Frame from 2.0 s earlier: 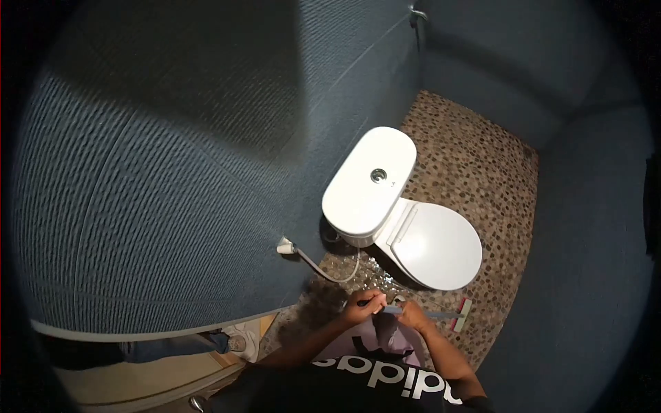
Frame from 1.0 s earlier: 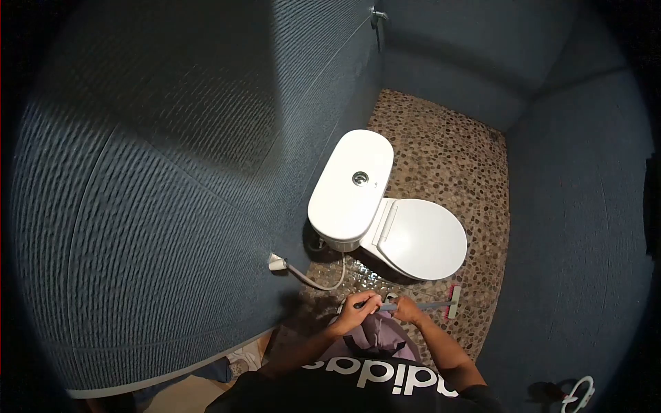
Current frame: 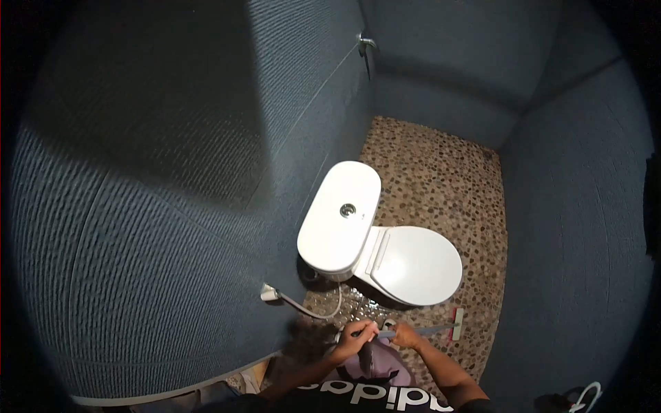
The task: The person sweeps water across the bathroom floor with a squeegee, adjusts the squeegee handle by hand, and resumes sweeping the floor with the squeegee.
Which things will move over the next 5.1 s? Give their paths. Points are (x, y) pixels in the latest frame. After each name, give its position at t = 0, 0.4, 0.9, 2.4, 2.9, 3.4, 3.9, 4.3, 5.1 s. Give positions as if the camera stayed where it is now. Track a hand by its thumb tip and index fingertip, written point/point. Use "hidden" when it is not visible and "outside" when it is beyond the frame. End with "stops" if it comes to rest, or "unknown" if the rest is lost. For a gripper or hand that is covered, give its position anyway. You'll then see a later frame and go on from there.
long-handled floor squeegee: (429, 329) (416, 330) (412, 334) (381, 344) (388, 343) (411, 346) (409, 346) (398, 340) (393, 334)
left hand: (372, 327)/(374, 334) (356, 322)/(360, 329) (353, 324)/(357, 331) (319, 328)/(322, 335) (341, 336)/(343, 342) (386, 398)/(386, 394) (387, 394)/(389, 392) (373, 379)/(373, 378) (369, 364)/(370, 365)
right hand: (388, 340)/(387, 334) (376, 338)/(376, 332) (374, 339)/(375, 333) (350, 341)/(352, 336) (375, 339)/(379, 325) (418, 350)/(416, 357) (411, 344)/(410, 348) (396, 340)/(397, 344) (390, 332)/(391, 336)

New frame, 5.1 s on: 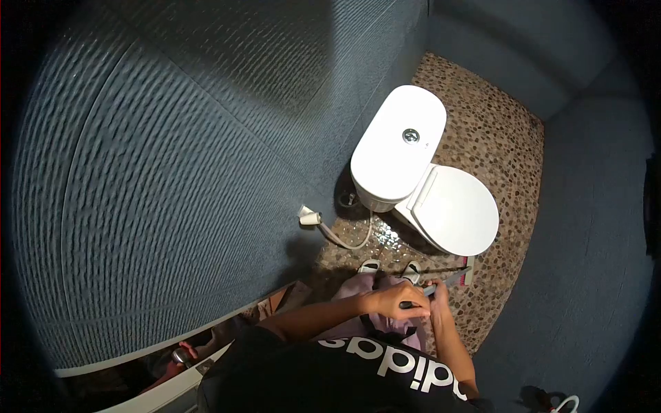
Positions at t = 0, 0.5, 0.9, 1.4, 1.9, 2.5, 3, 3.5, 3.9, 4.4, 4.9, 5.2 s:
long-handled floor squeegee: (443, 283) (438, 285) (437, 281) (435, 282) (437, 281) (441, 277) (437, 282) (431, 283) (430, 279) (440, 273) (434, 275) (438, 271)
left hand: (424, 315)/(424, 316) (419, 321)/(419, 321) (417, 317)/(416, 317) (414, 319)/(414, 320) (411, 319)/(411, 320) (416, 305)/(416, 308) (409, 312)/(409, 315) (406, 318)/(407, 319) (404, 312)/(405, 313) (415, 302)/(415, 305) (409, 308)/(409, 310) (407, 296)/(408, 299)
right hand: (432, 278)/(432, 283) (429, 280)/(428, 285) (427, 276)/(427, 282) (425, 276)/(424, 281) (422, 276)/(418, 281) (426, 272)/(421, 276) (423, 277)/(416, 282) (420, 277)/(415, 283) (419, 274)/(414, 278) (427, 270)/(423, 274) stops

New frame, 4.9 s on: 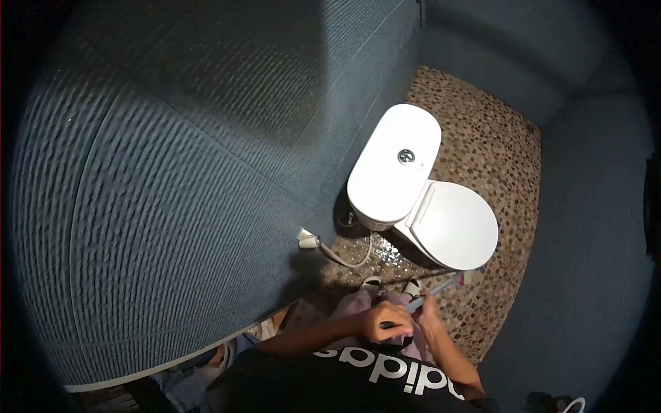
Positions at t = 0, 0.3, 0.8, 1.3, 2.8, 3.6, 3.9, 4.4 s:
long-handled floor squeegee: (432, 294) (435, 289) (455, 297) (461, 301) (435, 296) (436, 292) (434, 294) (440, 295)
left hand: (406, 329)/(406, 331) (404, 317)/(405, 320) (423, 348)/(423, 348) (438, 354)/(438, 354) (409, 329)/(409, 330) (415, 325)/(415, 326) (411, 329)/(411, 331) (417, 328)/(418, 330)
right hand: (421, 289)/(419, 294) (422, 286)/(419, 291) (436, 300)/(433, 303) (443, 301)/(442, 304) (424, 288)/(421, 293) (428, 288)/(426, 292) stops

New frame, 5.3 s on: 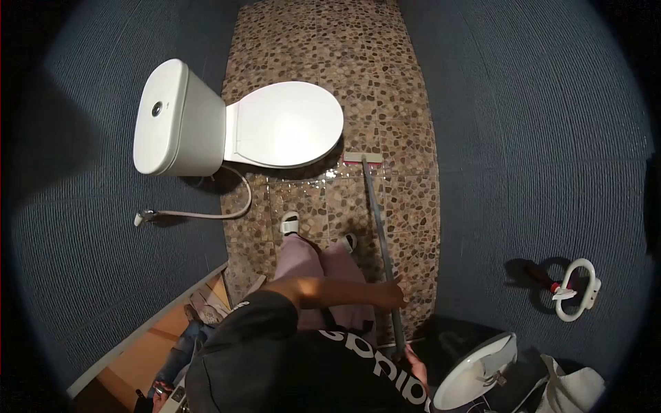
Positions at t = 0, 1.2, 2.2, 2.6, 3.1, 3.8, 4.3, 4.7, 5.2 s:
long-handled floor squeegee: (382, 246) (387, 110) (438, 228) (434, 156) (405, 95) (415, 34) (395, 1) outside (406, 28)
left hand: (392, 300)/(396, 300) (410, 168)/(416, 161) (444, 308)/(449, 303) (439, 221)/(446, 219) (421, 144)/(422, 141) (437, 76)/(441, 73) (415, 30)/(415, 28) (404, 16)/(402, 15) (437, 54)/(436, 53)
right hand: (408, 342)/(399, 342) (443, 183)/(430, 184) (469, 323)/(457, 316) (463, 249)/(453, 246) (450, 156)/(437, 158) (461, 61)/(452, 68) (437, 21)/(430, 27) outside/(416, 5) (452, 42)/(443, 50)

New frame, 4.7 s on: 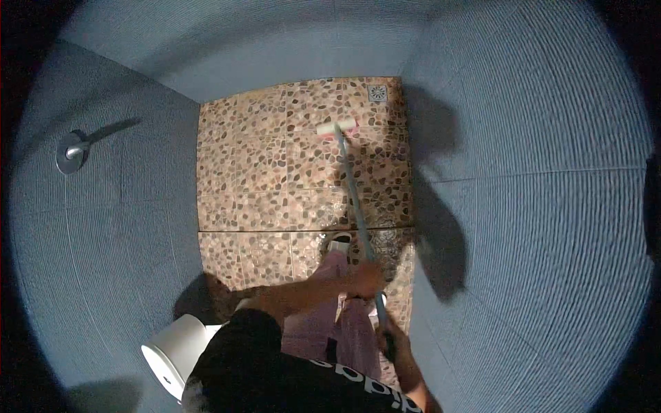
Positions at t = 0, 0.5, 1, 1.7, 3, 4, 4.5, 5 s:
long-handled floor squeegee: (357, 212) (378, 279) (397, 254) (390, 236) (324, 220) (244, 231) (246, 236) (231, 229)
left hand: (371, 288)/(370, 283) (385, 368)/(385, 364) (390, 302)/(388, 300) (387, 282)/(385, 281) (378, 284)/(376, 281) (255, 243)/(252, 244) (292, 256)/(291, 254) (277, 261)/(274, 255)
right hand: (389, 316)/(383, 308) (397, 380)/(389, 374) (403, 342)/(399, 331) (397, 335)/(391, 322) (393, 305)/(389, 302) (344, 291)/(355, 282) (321, 274)/(322, 263) (286, 268)/(295, 264)

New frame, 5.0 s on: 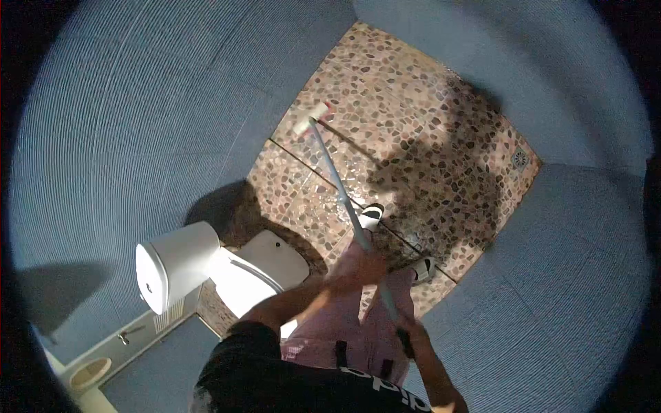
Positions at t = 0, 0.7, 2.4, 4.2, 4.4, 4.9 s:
long-handled floor squeegee: (349, 210) (391, 191) (427, 292) (464, 301) (444, 322) (423, 328)
left hand: (373, 273)/(373, 266) (390, 274)/(393, 270) (394, 339)/(399, 343) (420, 343)/(418, 341) (389, 372)/(388, 369) (379, 364)/(376, 362)
right hand: (402, 314)/(402, 304) (402, 323)/(395, 314) (383, 379)/(377, 368) (407, 382)/(408, 371) (383, 410)/(380, 399) (386, 401)/(379, 393)

